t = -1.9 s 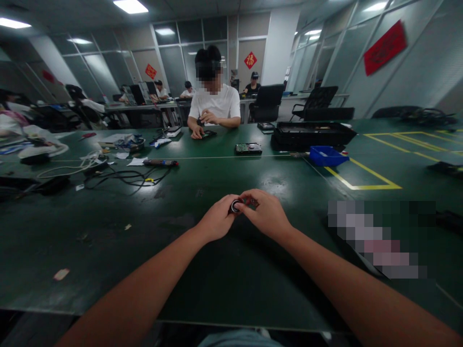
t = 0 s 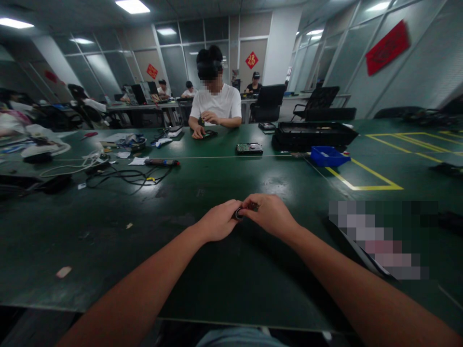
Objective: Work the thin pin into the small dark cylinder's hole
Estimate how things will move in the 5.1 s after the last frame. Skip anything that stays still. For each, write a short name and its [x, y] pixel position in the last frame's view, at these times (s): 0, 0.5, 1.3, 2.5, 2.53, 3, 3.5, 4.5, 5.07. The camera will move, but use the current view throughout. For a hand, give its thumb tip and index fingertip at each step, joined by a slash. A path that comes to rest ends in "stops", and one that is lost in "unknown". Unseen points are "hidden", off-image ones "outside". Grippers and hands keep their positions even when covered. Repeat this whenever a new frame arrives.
small dark cylinder with silver rim: [238, 213] [232, 202] [230, 199] [230, 201] [230, 201] [228, 199] [229, 200] stops
thin metal pin tool with red handle: [253, 207] [252, 202] [251, 193] [251, 200] [251, 200] [247, 201] stops
left hand: [240, 218]/[244, 215] [237, 208]/[240, 200] [235, 205]/[236, 197] [234, 205]/[236, 197] [234, 205]/[236, 198] [232, 205]/[234, 199] stops
right hand: [242, 211]/[243, 210] [256, 191]/[249, 187] [257, 191]/[255, 188] [245, 202]/[255, 206] [245, 202]/[255, 206] [247, 206]/[244, 200] [242, 210]/[242, 201] [248, 203]/[243, 196] [250, 200]/[248, 193]

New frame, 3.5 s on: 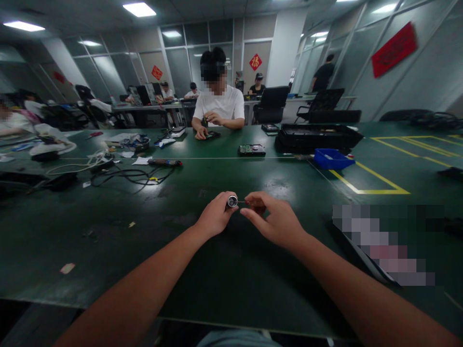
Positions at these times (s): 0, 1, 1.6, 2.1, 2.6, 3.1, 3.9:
right hand: [244, 212]/[245, 202] [250, 205]/[246, 197] [252, 201]/[250, 194] [267, 184]/[263, 190] [252, 194]/[254, 197] [253, 197]/[251, 201] [262, 185]/[256, 194]

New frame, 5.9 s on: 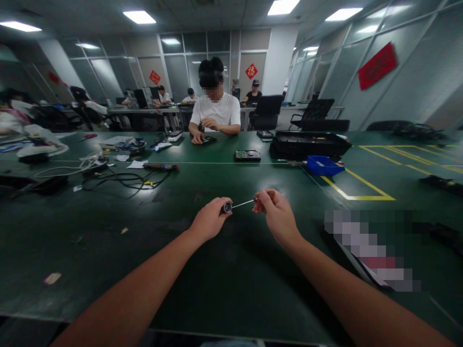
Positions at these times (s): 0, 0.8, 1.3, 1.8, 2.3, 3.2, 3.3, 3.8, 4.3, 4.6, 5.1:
right hand: [260, 190]/[256, 196] [254, 195]/[251, 197] [254, 197]/[251, 197] [253, 197]/[250, 197] [251, 198]/[249, 199] [250, 200]/[247, 202] [250, 199]/[249, 197] [259, 190]/[256, 194] [256, 195]/[253, 196] [246, 201]/[252, 206] [252, 197]/[250, 198]

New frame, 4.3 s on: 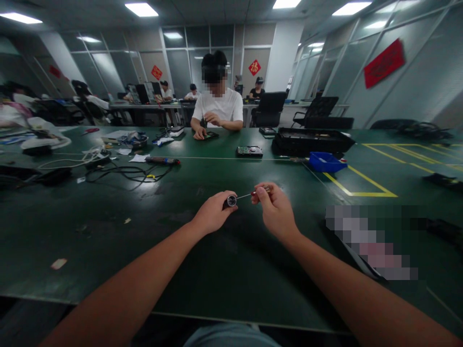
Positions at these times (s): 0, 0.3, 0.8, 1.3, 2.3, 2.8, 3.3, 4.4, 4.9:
thin metal pin tool with red handle: [252, 194] [247, 197] [249, 193] [254, 193] [249, 194] [254, 194] [254, 194] [249, 218] [249, 217]
small dark round insert: hidden hidden hidden hidden hidden hidden hidden [239, 235] [238, 220]
left hand: [236, 208]/[238, 200] [235, 206]/[236, 197] [232, 203]/[234, 194] [233, 205]/[236, 197] [233, 205]/[235, 197] [233, 207]/[236, 197] [233, 208]/[235, 198] [228, 200]/[230, 191] [230, 205]/[235, 198]
right hand: [259, 187]/[256, 188] [249, 193]/[254, 198] [255, 189]/[253, 190] [263, 184]/[258, 189] [254, 190]/[252, 190] [262, 183]/[258, 188] [262, 185]/[258, 190] [241, 221]/[240, 223] [237, 223]/[237, 223]

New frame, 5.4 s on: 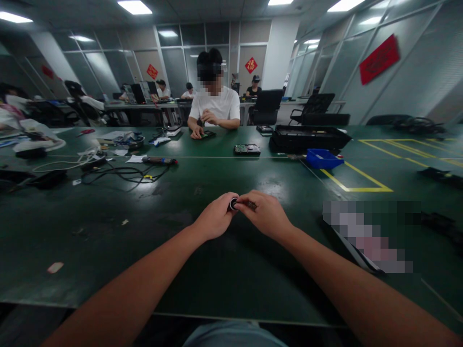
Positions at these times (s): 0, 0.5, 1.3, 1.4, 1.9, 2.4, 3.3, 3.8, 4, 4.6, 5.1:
small dark cylinder with silver rim: [233, 204] [235, 206] [227, 197] [226, 195] [226, 196] [228, 198] stops
thin metal pin tool with red handle: [251, 205] [252, 203] [252, 201] [252, 210] [249, 189] [248, 193] [245, 198] [249, 194] [255, 192] [246, 194] [245, 197]
left hand: [236, 208]/[242, 204] [237, 209]/[243, 203] [231, 202]/[232, 196] [230, 202]/[231, 194] [230, 203]/[232, 194] [230, 204]/[233, 193] [231, 205]/[233, 196] stops
right hand: [238, 205]/[235, 204] [239, 204]/[240, 199] [239, 201]/[242, 201] [243, 196]/[246, 199] [259, 183]/[258, 181] [251, 187]/[260, 195] [248, 201]/[246, 199] [254, 189]/[250, 189] [264, 178]/[258, 186] [249, 190]/[251, 193] [247, 197]/[247, 196]

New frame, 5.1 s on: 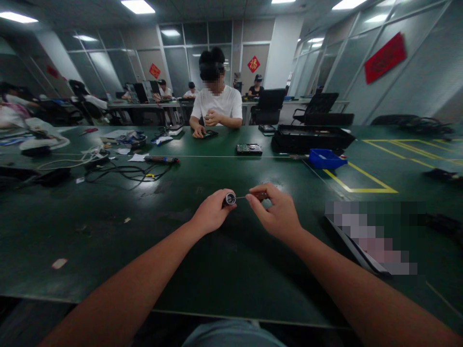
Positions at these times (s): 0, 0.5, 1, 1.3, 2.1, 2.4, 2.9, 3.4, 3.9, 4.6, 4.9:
thin metal pin tool with red handle: [247, 197] [248, 198] [253, 192] [256, 190] [245, 199] [245, 198] [255, 192] [250, 192] [246, 196] [247, 192] [254, 193]
right hand: [249, 197]/[249, 195] [250, 197]/[247, 188] [263, 180]/[257, 186] [266, 178]/[261, 184] [246, 195]/[256, 202] [248, 198]/[246, 198] [264, 179]/[259, 187] [256, 184]/[254, 187] [247, 193]/[254, 198] [255, 187]/[252, 187] [263, 181]/[259, 187]

